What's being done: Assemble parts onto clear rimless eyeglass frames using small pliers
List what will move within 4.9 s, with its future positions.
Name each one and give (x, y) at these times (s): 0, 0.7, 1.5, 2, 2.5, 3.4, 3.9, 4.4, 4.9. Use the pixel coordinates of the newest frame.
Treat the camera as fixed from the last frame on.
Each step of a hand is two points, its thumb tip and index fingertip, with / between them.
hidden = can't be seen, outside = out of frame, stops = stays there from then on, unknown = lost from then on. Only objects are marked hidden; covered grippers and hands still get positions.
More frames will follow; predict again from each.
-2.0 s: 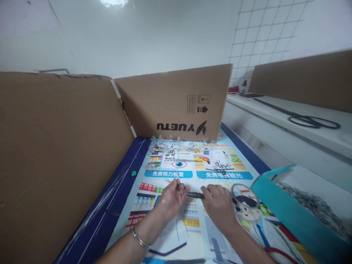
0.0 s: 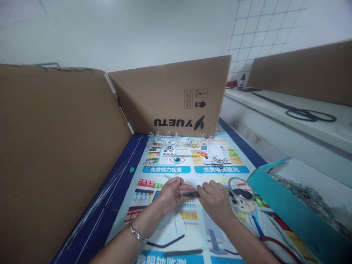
clear rimless eyeglass frame: (181, 188) (186, 192) (182, 190) (183, 192) (183, 192) (183, 191) (186, 191) (190, 194) (178, 173)
left hand: (181, 178)/(183, 183) (188, 187)/(192, 192) (183, 179)/(183, 184) (184, 181)/(185, 187) (186, 182)/(184, 188) (185, 180)/(185, 189) (187, 183)/(189, 192) (194, 195)/(200, 196) (176, 174)/(179, 178)
right hand: (201, 191)/(200, 191) (200, 197)/(201, 199) (199, 191)/(196, 188) (198, 191)/(195, 189) (197, 192)/(194, 191) (198, 192)/(197, 195) (198, 194)/(197, 197) (199, 199)/(196, 198) (199, 191)/(198, 191)

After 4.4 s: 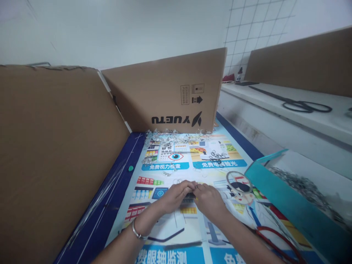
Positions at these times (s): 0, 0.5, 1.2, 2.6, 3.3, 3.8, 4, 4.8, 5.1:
small pliers with yellow and black handles: (191, 196) (196, 185) (196, 184) (196, 184) (196, 187) (196, 185) (197, 184) (193, 187) (193, 188)
clear rimless eyeglass frame: (188, 190) (176, 170) hidden hidden hidden hidden hidden hidden hidden
clear rimless eyeglass frame: hidden hidden (182, 186) (182, 188) (187, 188) (188, 186) (180, 179) (177, 181) (178, 181)
left hand: (192, 190)/(198, 191) (174, 170)/(177, 174) (181, 187)/(186, 187) (178, 193)/(181, 194) (184, 188)/(189, 187) (190, 182)/(192, 187) (181, 174)/(183, 179) (180, 175)/(181, 177) (180, 175)/(181, 177)
right hand: (198, 194)/(194, 193) (198, 186)/(196, 187) (197, 186)/(196, 186) (197, 186)/(196, 187) (190, 190)/(192, 195) (190, 188)/(189, 193) (195, 186)/(195, 188) (201, 185)/(197, 180) (200, 185)/(197, 180)

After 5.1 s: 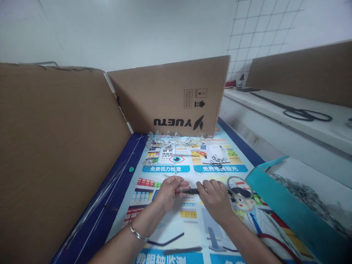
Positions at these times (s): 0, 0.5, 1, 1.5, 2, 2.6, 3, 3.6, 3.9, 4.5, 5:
small pliers with yellow and black handles: (194, 191) (193, 192) (193, 192) (194, 192) (194, 195) (195, 190) (190, 195) stops
left hand: (181, 178)/(182, 180) (182, 179)/(183, 181) (183, 179)/(183, 182) (183, 177)/(185, 181) (185, 182)/(187, 184) (182, 177)/(183, 181) (184, 181)/(185, 182) (186, 182)/(187, 184) stops
right hand: (201, 189)/(198, 184) (201, 188)/(197, 185) (200, 188)/(198, 186) (200, 190)/(200, 191) (198, 195)/(200, 197) (197, 190)/(199, 188) (198, 191)/(194, 188) (196, 192)/(194, 192) stops

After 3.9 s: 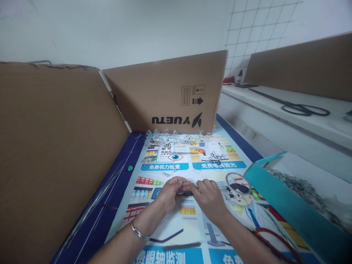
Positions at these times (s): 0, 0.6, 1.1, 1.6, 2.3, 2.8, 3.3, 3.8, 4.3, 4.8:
small pliers with yellow and black handles: (188, 194) (187, 194) (187, 194) (187, 194) (188, 193) (189, 193) (190, 194) (190, 195) (195, 184) (197, 183)
clear rimless eyeglass frame: (179, 187) (178, 187) (179, 187) (179, 187) (180, 185) (182, 186) (183, 189) (184, 190) (174, 172) hidden
left hand: (184, 179)/(186, 182) (184, 180)/(185, 182) (184, 180)/(186, 183) (185, 180)/(186, 183) (183, 177)/(185, 180) (186, 180)/(190, 181) (187, 184)/(192, 186) (187, 184)/(193, 187) (173, 170)/(175, 173) (178, 179)/(180, 182)
right hand: (195, 188)/(194, 190) (195, 189)/(195, 192) (195, 188)/(194, 191) (194, 189)/(194, 191) (196, 189)/(195, 192) (195, 192)/(196, 194) (195, 194)/(195, 195) (195, 195)/(194, 194) (195, 186)/(196, 185) (196, 185)/(198, 179)

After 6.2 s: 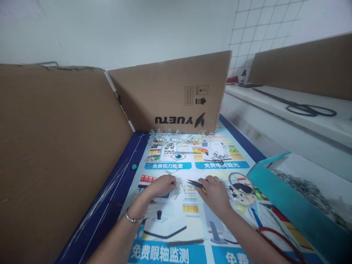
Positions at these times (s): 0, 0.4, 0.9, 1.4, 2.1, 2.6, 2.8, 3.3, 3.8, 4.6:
left hand: (172, 186)/(174, 189) (171, 183)/(174, 185) (171, 185)/(176, 182) (171, 185)/(174, 188) (171, 185)/(172, 189) (169, 188)/(171, 190) (168, 188)/(171, 191) (168, 187)/(171, 190) (177, 187)/(177, 188) (185, 193)/(185, 184)

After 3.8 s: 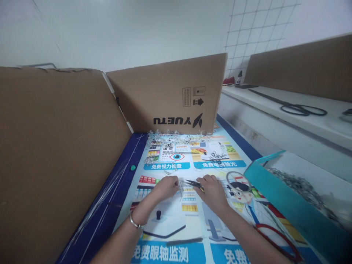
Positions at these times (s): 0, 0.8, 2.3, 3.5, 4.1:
small pliers with yellow and black handles: (196, 184) (196, 186) (197, 183) (189, 177) (178, 168)
left hand: (176, 187)/(176, 188) (184, 193)/(184, 184) (179, 185)/(181, 188) (174, 173)/(177, 173) (167, 164)/(170, 169)
right hand: (197, 186)/(198, 181) (198, 187)/(199, 184) (197, 185)/(197, 182) (188, 180)/(190, 180) (176, 169)/(180, 174)

